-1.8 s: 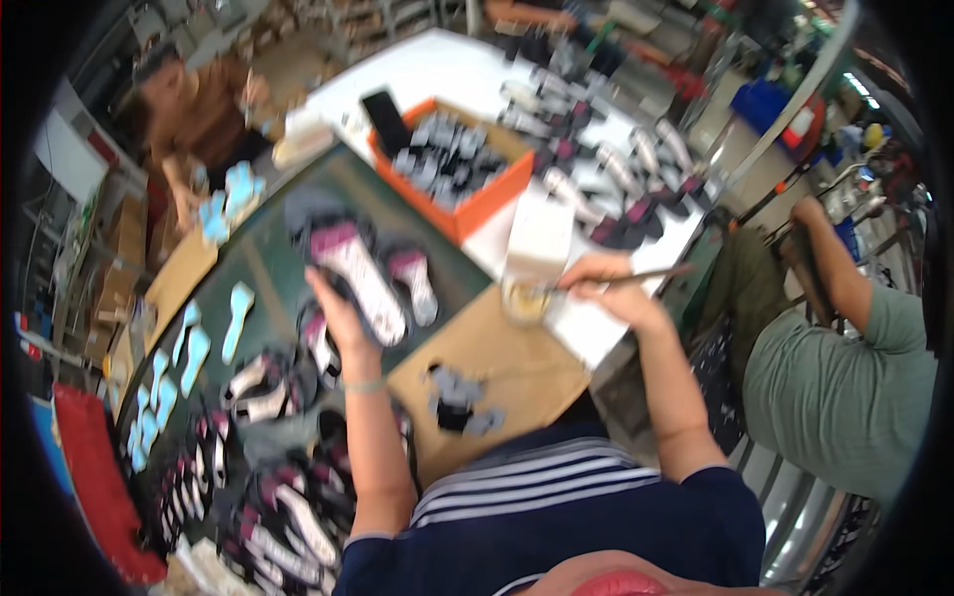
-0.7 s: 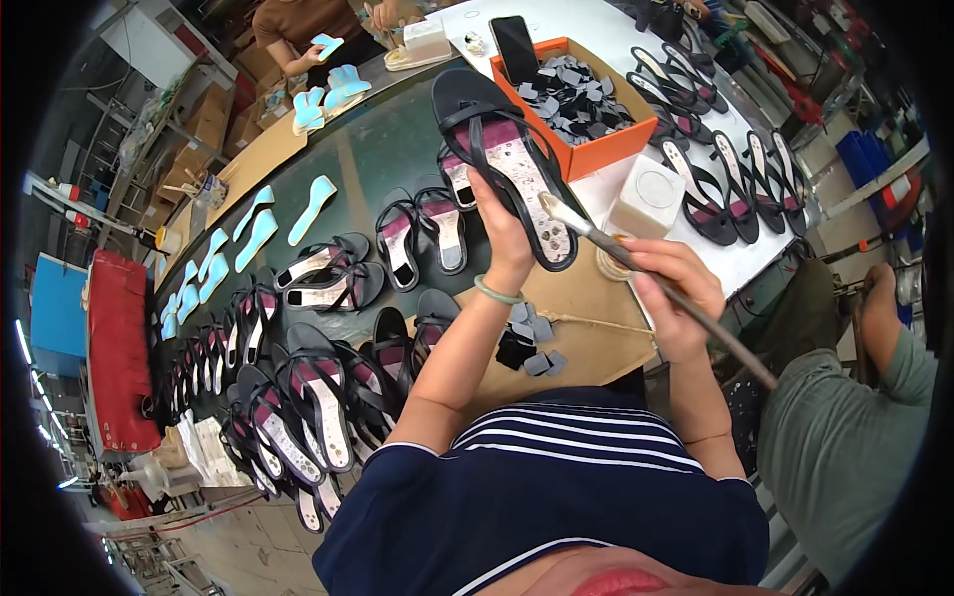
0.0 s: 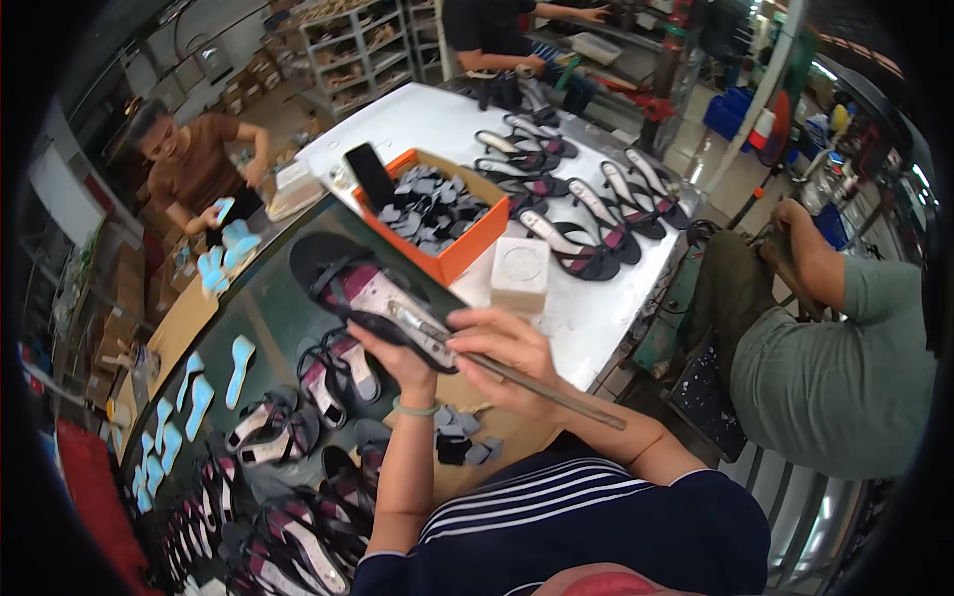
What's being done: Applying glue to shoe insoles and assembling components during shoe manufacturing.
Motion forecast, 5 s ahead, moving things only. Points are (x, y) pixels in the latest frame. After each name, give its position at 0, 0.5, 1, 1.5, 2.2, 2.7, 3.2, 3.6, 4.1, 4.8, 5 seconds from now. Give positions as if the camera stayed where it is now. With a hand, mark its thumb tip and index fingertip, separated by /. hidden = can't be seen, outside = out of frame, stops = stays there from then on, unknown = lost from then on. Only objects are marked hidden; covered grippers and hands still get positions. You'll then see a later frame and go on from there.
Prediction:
black thong sandal with white and purple insole: (373, 298) (357, 293) (347, 302) (344, 308) (334, 319) (327, 322) (321, 321) (333, 311) (377, 304) stops
long-handled glue brush: (504, 368) (448, 384) (439, 384) (449, 392) (473, 397) (493, 399) (506, 399) (534, 356) (467, 335) (517, 353) (528, 336)
left hand: (355, 328)/(375, 289) (365, 329)/(362, 296) (347, 337)/(356, 294) (368, 333)/(330, 326) (328, 360)/(325, 312) (316, 364)/(312, 312) (305, 359)/(307, 302) (316, 344)/(318, 298) (345, 324)/(374, 287) (342, 307)/(373, 276) (340, 307)/(369, 279)
right hand: (467, 357)/(458, 341) (428, 369)/(413, 353) (414, 366)/(404, 349) (425, 373)/(417, 358) (446, 380)/(439, 366) (464, 383)/(460, 369) (477, 379)/(475, 367) (498, 344)/(495, 345) (435, 322)/(417, 318) (496, 356)/(480, 351) (510, 340)/(496, 331)

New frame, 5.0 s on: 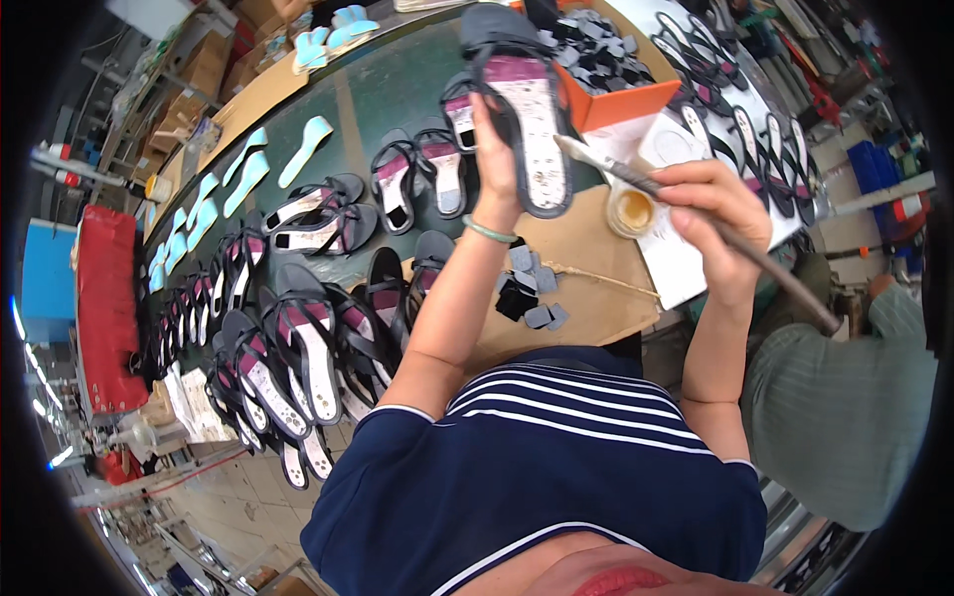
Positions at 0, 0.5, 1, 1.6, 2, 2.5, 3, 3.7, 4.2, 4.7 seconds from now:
black thong sandal with white and purple insole: (522, 109) (496, 111) (492, 110) (564, 119) (567, 122) (564, 125) (587, 141) (494, 129) (347, 129) (376, 123)
long-handled glue brush: (701, 221) (705, 214) (734, 240) (714, 208) (700, 214) (678, 240) (682, 192) (747, 167) (536, 246) (527, 226)
left hand: (469, 96)/(514, 80) (443, 94)/(502, 85) (438, 93)/(503, 88) (515, 90)/(570, 84) (518, 89)/(576, 81) (516, 84)/(576, 85) (554, 88)/(607, 110) (465, 83)/(506, 104) (298, 134)/(330, 97) (324, 127)/(361, 97)
right hand: (678, 213)/(669, 195) (675, 218)/(668, 212) (706, 235)/(698, 226) (698, 206)/(689, 188) (681, 213)/(673, 194) (666, 245)/(653, 230) (671, 225)/(659, 210) (813, 122)/(776, 143) (538, 255)/(533, 241) (538, 251)/(539, 240)

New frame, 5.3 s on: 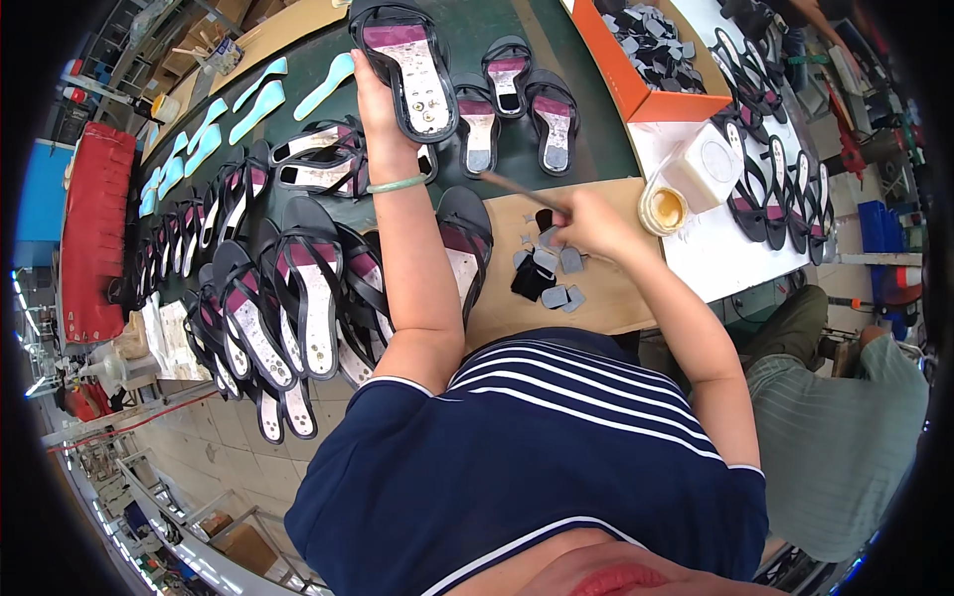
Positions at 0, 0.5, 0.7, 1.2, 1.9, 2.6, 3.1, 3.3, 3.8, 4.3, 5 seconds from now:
black thong sandal with white and purple insole: (405, 66) (572, 79) (589, 84) (587, 81) (566, 83) (550, 89) (580, 80) (579, 70) (578, 80) (580, 82) (662, 93)
long-handled glue brush: (552, 206) (637, 98) (618, 111) (573, 167) (609, 158) (719, 211) (805, 321) (802, 337) (765, 317) (757, 256) (809, 243)
black thong sandal with white and purple insole: (772, 191) (772, 191) (772, 191) (772, 191) (772, 191) (772, 191) (772, 191) (772, 191) (772, 191) (772, 186) (695, 191)
small grey heel pad: hidden (574, 160) (569, 168) (573, 174) (580, 182) (581, 237) stops
small black heel pad: hidden hidden hidden hidden (550, 157) (549, 134) (585, 109) (577, 91) (572, 105) (574, 108) hidden
left hand: (352, 58)/(404, 37) (528, 40)/(580, 58) (541, 45)/(579, 72) (536, 49)/(591, 61) (518, 59)/(568, 66) (513, 62)/(560, 74) (546, 65)/(581, 71) (537, 56)/(574, 59) (538, 65)/(572, 71) (559, 62)/(567, 78) (646, 91)/(674, 136)
right hand: (556, 244)/(561, 227) (591, 156)/(594, 146) (582, 162)/(585, 150) (587, 164)/(586, 148) (605, 180)/(614, 171) (686, 228)/(679, 209) (818, 291)/(805, 259) (831, 323)/(821, 284) (806, 288)/(788, 274) (774, 227)/(770, 235) (789, 230)/(784, 233)

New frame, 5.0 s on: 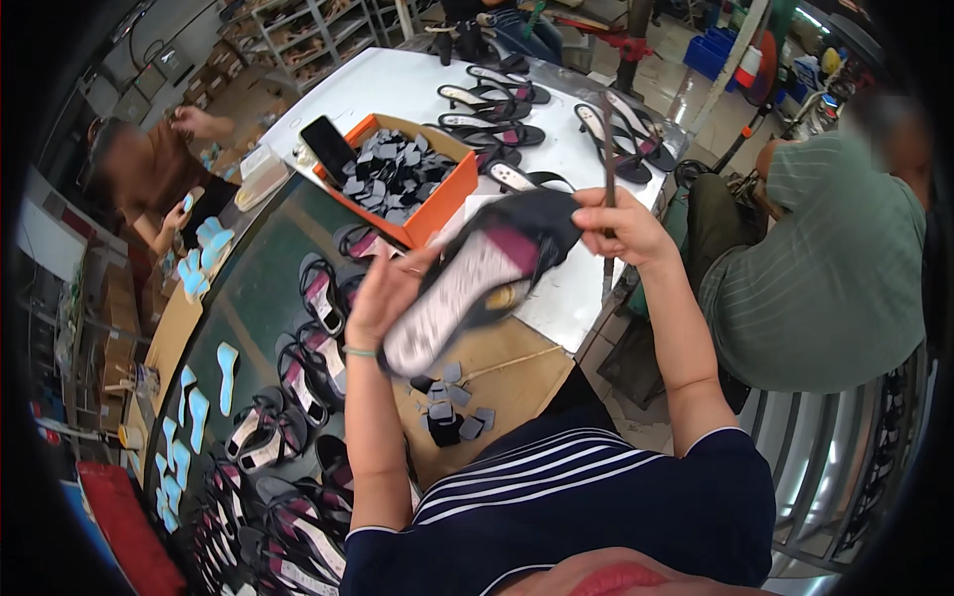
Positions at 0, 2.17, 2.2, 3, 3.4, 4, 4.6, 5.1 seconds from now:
long-handled glue brush: (610, 201) (565, 187) (557, 199) (500, 300) (470, 303) (462, 304) (455, 303) (461, 296)
black thong sandal with white and purple insole: (480, 277) (384, 289) (389, 290) (417, 280) (414, 277) stops
left hand: (385, 245)/(438, 248) (329, 293)/(374, 271) (336, 290)/(383, 270) (362, 281)/(413, 262) (359, 283)/(410, 262) (357, 285)/(402, 256) stops
right hand: (580, 216)/(581, 221) (611, 183)/(578, 189) (603, 187)/(568, 190) (459, 283)/(450, 272) (437, 281)/(433, 270) (431, 282)/(425, 271) (427, 281)/(419, 270) (430, 272)/(423, 263)

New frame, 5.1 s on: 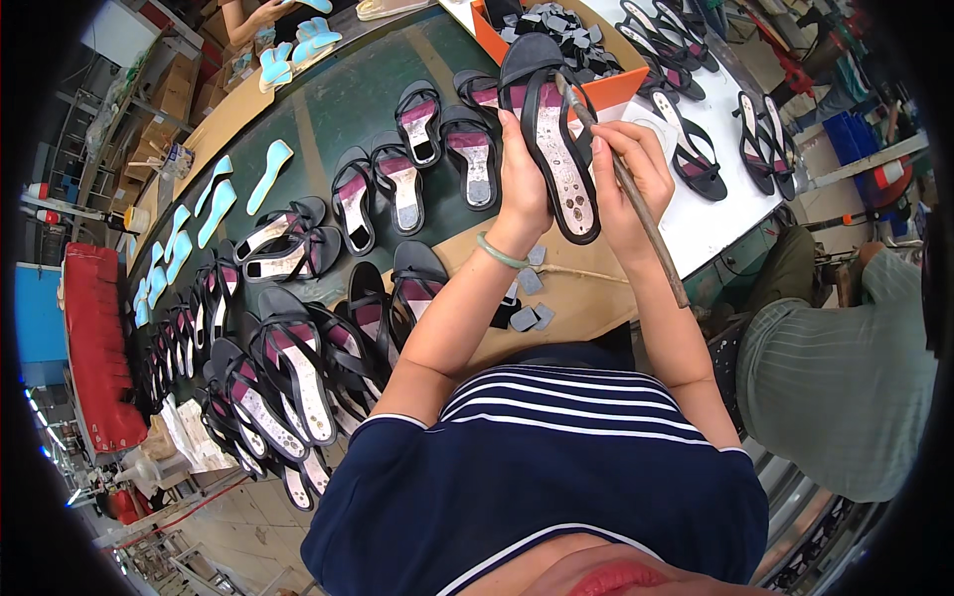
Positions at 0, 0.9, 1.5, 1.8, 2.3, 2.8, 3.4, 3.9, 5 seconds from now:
long-handled glue brush: (622, 182) (617, 182) (613, 189) (621, 187) (657, 193) (606, 190) (570, 193) (556, 198) (554, 247)
black thong sandal with white and purple insole: (550, 137) (548, 135) (552, 137) (554, 139) (554, 139) (536, 131) (523, 125) (518, 108) (495, 112)
left hand: (498, 114)/(563, 110) (494, 112)/(560, 114) (492, 112)/(559, 117) (493, 110)/(564, 120) (492, 110)/(562, 117) (476, 114)/(551, 111) (469, 122)/(527, 108) (478, 128)/(534, 132) (455, 148)/(509, 130)
right hand: (603, 143)/(600, 130) (596, 148)/(593, 135) (586, 152)/(584, 141) (595, 153)/(589, 142) (629, 166)/(623, 158) (587, 156)/(592, 139) (557, 160)/(566, 141) (549, 160)/(558, 144) (538, 185)/(545, 188)

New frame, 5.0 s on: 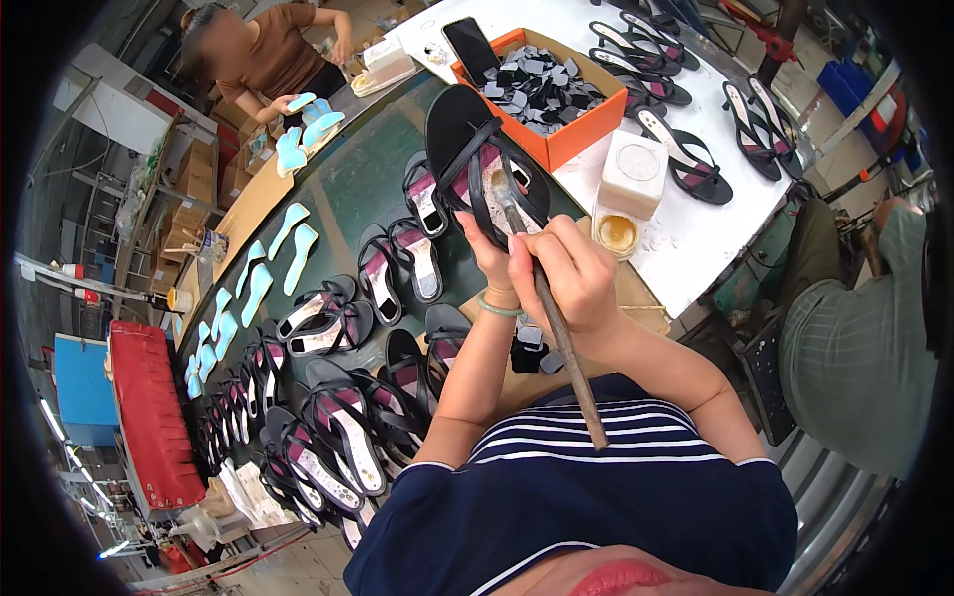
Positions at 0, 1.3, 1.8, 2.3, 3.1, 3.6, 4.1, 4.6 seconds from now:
long-handled glue brush: (547, 298) (686, 240) (702, 248) (683, 226) (643, 180) (638, 175) (627, 242) (630, 256)
black thong sandal with white and purple insole: (486, 176) (464, 196) (471, 196) (512, 196) (534, 204) (526, 202) (507, 182) (501, 178)
left hand: (457, 217)/(502, 189) (417, 197)/(459, 174) (415, 187)/(474, 174) (449, 179)/(516, 172) (471, 175)/(545, 181) (461, 174)/(534, 172) (441, 168)/(501, 148) (434, 167)/(498, 150)
right hand: (523, 245)/(529, 247) (652, 242)/(649, 237) (687, 247)/(677, 239) (726, 220)/(705, 212) (596, 176)/(591, 170) (592, 174)/(586, 173) (583, 232)/(580, 226) (595, 258)/(591, 255)

